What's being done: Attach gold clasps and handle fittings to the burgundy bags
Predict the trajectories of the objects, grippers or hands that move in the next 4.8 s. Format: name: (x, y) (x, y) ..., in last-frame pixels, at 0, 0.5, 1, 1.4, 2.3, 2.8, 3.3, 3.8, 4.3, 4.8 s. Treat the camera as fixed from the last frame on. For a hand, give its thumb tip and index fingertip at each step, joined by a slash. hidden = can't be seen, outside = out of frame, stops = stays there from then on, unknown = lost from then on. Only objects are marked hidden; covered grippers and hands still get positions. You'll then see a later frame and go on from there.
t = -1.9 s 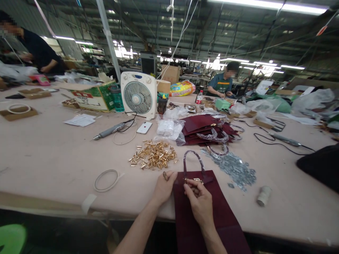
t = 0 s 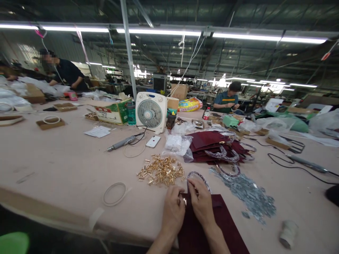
burgundy bag panel with handle and straps: (208, 227) (207, 233) (207, 238) (210, 240) (211, 245) (212, 248) (211, 248) (211, 248) (213, 245) (211, 241)
gold strap fitting: hidden hidden (201, 177) (234, 208) (223, 205) (228, 207) (224, 207) (225, 206) stops
left hand: (179, 196)/(185, 194) (178, 195)/(182, 192) (182, 192)/(183, 190) (183, 190)/(179, 185) (217, 207)/(227, 196) (222, 215)/(210, 197) (221, 218)/(209, 197) (218, 199)/(213, 203) (225, 203)/(223, 206) (225, 203)/(218, 201)
right hand: (191, 186)/(186, 181) (185, 180)/(183, 180) (204, 178)/(204, 176) (238, 212)/(236, 210) (225, 208)/(223, 207) (228, 208)/(228, 208) (226, 209)/(224, 209) (227, 209)/(227, 209) (230, 210)/(230, 209) (229, 211)/(226, 205)

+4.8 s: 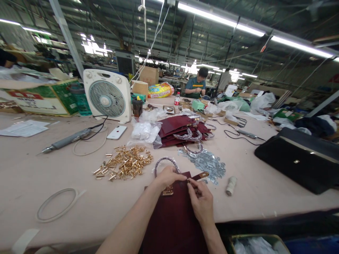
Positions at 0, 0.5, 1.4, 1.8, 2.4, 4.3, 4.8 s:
burgundy bag panel with handle and straps: (174, 215) (173, 215) (172, 215) (173, 215) (172, 216) (165, 223) (167, 214)
left hand: (187, 179)/(182, 179) (185, 179)/(183, 178) (184, 180)/(183, 179) (184, 179)/(183, 179) (182, 180)/(183, 180) (154, 162)/(168, 170) (151, 185)/(150, 176)
right hand: (190, 185)/(188, 180) (188, 185)/(186, 180) (188, 184)/(185, 180) (189, 185)/(186, 180) (187, 186)/(183, 180) (194, 186)/(196, 173) (187, 179)/(190, 171)

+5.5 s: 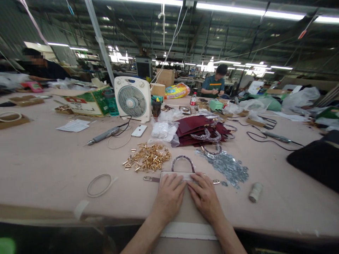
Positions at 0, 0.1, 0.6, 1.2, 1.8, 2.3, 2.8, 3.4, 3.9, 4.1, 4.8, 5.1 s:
burgundy bag panel with handle and straps: (186, 210) (186, 209) (190, 198) (189, 198) (188, 207) (185, 206) stops
silver clasp backing plate: hidden hidden hidden hidden (211, 177) (187, 173) (185, 174) (186, 175) (187, 176) (187, 176) (186, 178) (185, 177)
left hand: (182, 191)/(188, 183) (181, 190)/(188, 183) (183, 193)/(188, 180) (182, 191)/(187, 178) (189, 190)/(183, 172) (185, 186)/(182, 177) (186, 183)/(184, 178) (187, 181)/(186, 181) (188, 182)/(187, 184) (186, 183)/(186, 179) (188, 185)/(185, 171) (188, 183)/(185, 171)
right hand: (193, 188)/(186, 182) (192, 189)/(186, 183) (204, 186)/(202, 174) (228, 179)/(225, 176) (213, 177)/(212, 177) (189, 172)/(187, 172) (189, 170)/(187, 171) (189, 169)/(187, 170) (188, 170)/(187, 171) (189, 170)/(188, 171) (187, 176)/(186, 178) (187, 176)/(185, 178)

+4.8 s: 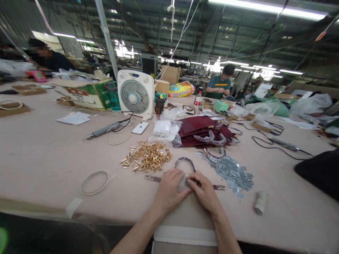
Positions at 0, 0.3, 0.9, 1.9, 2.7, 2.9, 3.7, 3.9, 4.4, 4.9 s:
burgundy bag panel with handle and straps: (186, 212) (187, 212) (193, 206) (194, 205) (194, 205) (193, 205) (190, 214) (189, 212) (188, 205) (188, 203)
left hand: (190, 190)/(187, 175) (189, 188)/(187, 175) (188, 186)/(187, 173) (188, 186)/(187, 174) (187, 185)/(187, 174) (188, 186)/(187, 174) (202, 196)/(205, 181) (209, 192)/(206, 183) (207, 189)/(207, 185) (205, 187)/(206, 185)
right hand: (189, 180)/(187, 182) (189, 180)/(186, 182) (233, 180)/(230, 173) (227, 176)/(225, 175) (227, 177)/(226, 178) (227, 175)/(226, 173) (234, 176)/(235, 176) (234, 176)/(234, 173) (237, 177)/(235, 171) (221, 170)/(219, 169)

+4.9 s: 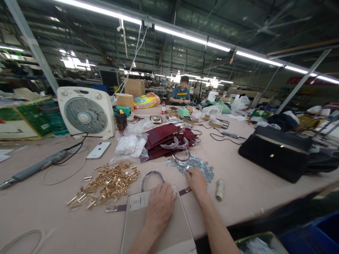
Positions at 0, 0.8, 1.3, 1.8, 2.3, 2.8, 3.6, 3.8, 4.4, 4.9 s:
burgundy bag panel with handle and straps: (157, 222) (158, 236) (159, 236) (158, 233) (158, 227) (156, 240) (152, 241) (155, 236) (155, 241) (155, 241)
small silver slotted washer: (187, 171) (179, 193) (173, 197) stops
small silver slotted washer: hidden hidden hidden hidden hidden (195, 188) (154, 189) (140, 195) (136, 208) (135, 211)
left hand: (173, 196)/(173, 194) (178, 203)/(173, 192) (175, 201)/(173, 192) (174, 200)/(173, 192) (176, 200)/(173, 190) (151, 213)/(153, 201) (138, 210)/(138, 207) (138, 210)/(138, 208) (140, 215)/(138, 202) (139, 214)/(138, 203)
right hand: (187, 172)/(185, 172) (181, 190)/(180, 189) (174, 194)/(172, 192) (173, 193)/(172, 192) (200, 188)/(195, 184) (197, 191)/(197, 188) (156, 188)/(156, 187) (139, 193)/(139, 192) (137, 206)/(134, 205) (137, 207)/(134, 208)

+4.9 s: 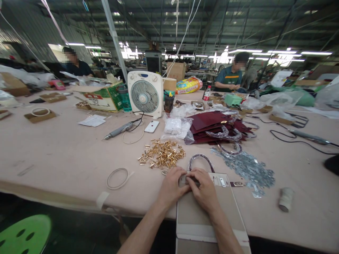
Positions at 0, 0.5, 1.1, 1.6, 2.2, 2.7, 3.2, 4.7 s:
gray cylindrical pressing tool: (286, 200) (286, 200) (285, 194) (288, 190) (258, 184) (240, 185) (234, 185) (228, 172)
left hand: (190, 185)/(190, 176) (187, 184)/(190, 175) (190, 184)/(189, 173) (214, 193)/(221, 183) (225, 195)/(228, 183) (225, 190)/(226, 183) (224, 190)/(226, 183) (228, 192)/(220, 173)
right hand: (190, 179)/(187, 178) (188, 177)/(186, 175) (268, 184)/(292, 184) (285, 191)/(294, 185) (271, 175)/(262, 171) (259, 176)/(250, 183) (246, 178)/(235, 183) (239, 155)/(231, 161)

